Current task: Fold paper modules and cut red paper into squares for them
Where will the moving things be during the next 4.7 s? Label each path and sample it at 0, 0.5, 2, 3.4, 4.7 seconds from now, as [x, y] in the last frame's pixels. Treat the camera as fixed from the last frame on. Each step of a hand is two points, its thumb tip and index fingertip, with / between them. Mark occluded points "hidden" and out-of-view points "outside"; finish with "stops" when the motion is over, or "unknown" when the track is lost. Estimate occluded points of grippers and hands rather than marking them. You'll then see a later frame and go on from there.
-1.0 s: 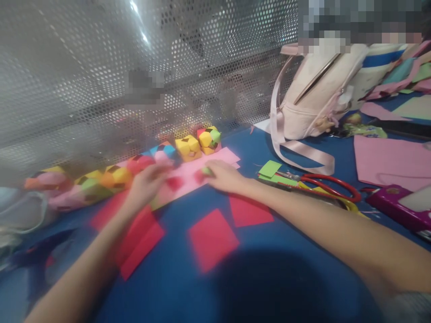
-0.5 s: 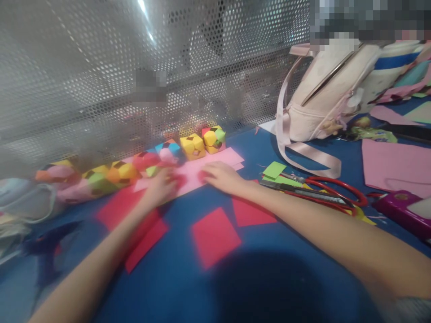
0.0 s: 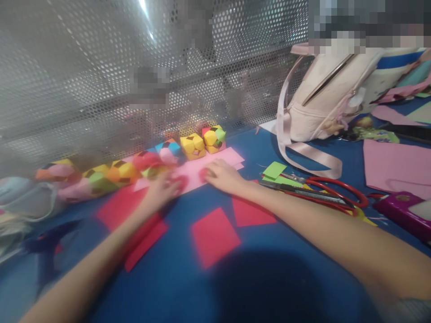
large red folded paper module: [181, 183] [180, 183] [173, 198] [211, 241] [225, 271]
small red and green folded paper module: [205, 174] [214, 163] [222, 164] stops
red paper square: [215, 237] [215, 237] [215, 239] [214, 203] [215, 201]
pink folded paper module: hidden hidden hidden [244, 233] [236, 217]
left hand: [180, 182]/[176, 174] [159, 228]/[160, 227] [167, 193]/[173, 191] [209, 234]/[211, 235] [207, 196]/[213, 182]
right hand: [206, 177]/[203, 172] [215, 165]/[213, 161] [214, 223]/[211, 231] [245, 227]/[245, 232] [248, 229]/[237, 219]

